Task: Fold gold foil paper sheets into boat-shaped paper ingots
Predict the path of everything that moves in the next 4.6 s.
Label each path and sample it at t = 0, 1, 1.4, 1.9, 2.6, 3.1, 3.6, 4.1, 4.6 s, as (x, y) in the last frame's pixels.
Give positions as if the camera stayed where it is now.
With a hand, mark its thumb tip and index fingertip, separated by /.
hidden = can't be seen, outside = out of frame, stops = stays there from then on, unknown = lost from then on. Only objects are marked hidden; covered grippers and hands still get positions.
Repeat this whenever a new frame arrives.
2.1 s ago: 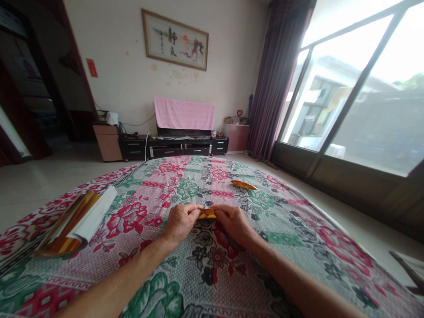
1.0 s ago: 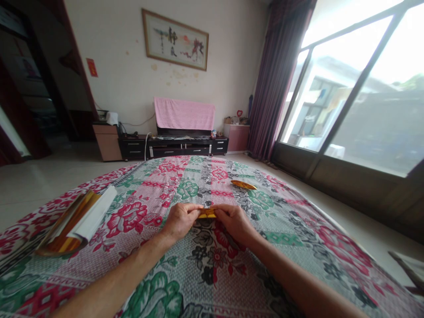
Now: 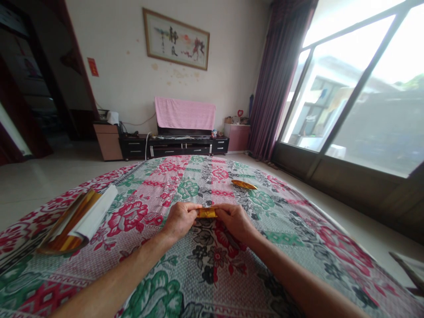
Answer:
right hand: (217, 211)/(210, 208) (218, 210)/(210, 209) (218, 210)/(210, 208) (217, 211)/(210, 208) (218, 211)/(211, 209) (219, 212)/(213, 205) (222, 210)/(218, 197) (223, 213)/(215, 207) (225, 218)/(216, 209)

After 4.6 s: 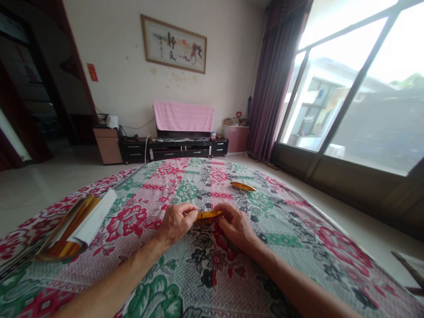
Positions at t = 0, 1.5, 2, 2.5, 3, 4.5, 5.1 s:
left hand: (196, 211)/(200, 213) (197, 210)/(201, 205) stops
right hand: (224, 221)/(215, 212) (220, 211)/(213, 209) (221, 211)/(213, 209) (220, 211)/(213, 215) (220, 211)/(214, 217) (221, 212)/(213, 216) (217, 214)/(212, 218)

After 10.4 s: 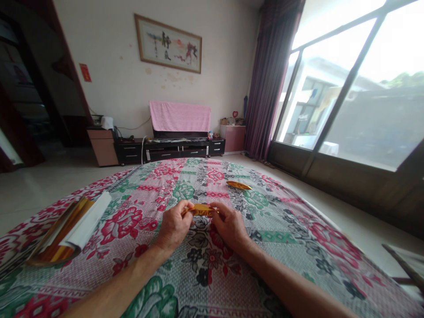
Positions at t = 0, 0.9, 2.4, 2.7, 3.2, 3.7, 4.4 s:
gold foil paper ingot: (201, 209) (201, 214) (202, 213) (201, 213) (202, 212) (223, 199) (231, 194)
left hand: (191, 212)/(193, 207) (192, 211)/(193, 212) (191, 206)/(187, 223) (189, 203)/(187, 221) (190, 208)/(189, 220) (211, 194)/(210, 201) (222, 188)/(223, 193)
right hand: (214, 212)/(209, 208) (214, 212)/(209, 219) (216, 215)/(210, 207) (215, 216)/(209, 206) (225, 213)/(216, 204) (245, 193)/(243, 187) (251, 186)/(245, 194)

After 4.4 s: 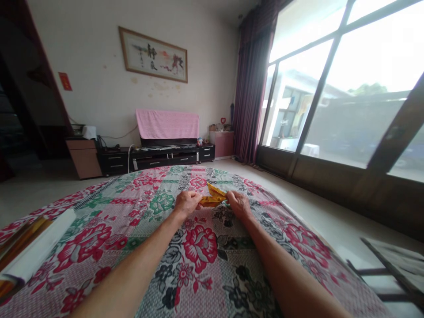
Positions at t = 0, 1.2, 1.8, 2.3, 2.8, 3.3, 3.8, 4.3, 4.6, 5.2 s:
gold foil paper ingot: (210, 201) (211, 202) (210, 203) (204, 203) (205, 205) (207, 206) (211, 217) stops
gold foil paper ingot: (217, 192) (212, 195) (211, 198) (204, 198) (206, 201) (207, 202) (207, 205) stops
left hand: (201, 195)/(202, 201) (201, 198)/(202, 202) (202, 195)/(204, 200) (192, 195)/(195, 189) (199, 200)/(200, 203) (199, 203)/(201, 203) (199, 204)/(202, 203) (201, 207)/(204, 210) (199, 209)/(204, 210) (197, 206)/(202, 205)
right hand: (230, 191)/(224, 199) (223, 196)/(220, 202) (222, 202)/(218, 203) (218, 203)/(213, 203) (217, 202)/(212, 202) (216, 201)/(213, 201) (219, 202)/(215, 202) (220, 203)/(216, 205) (218, 205)/(214, 205) (220, 208)/(218, 208)

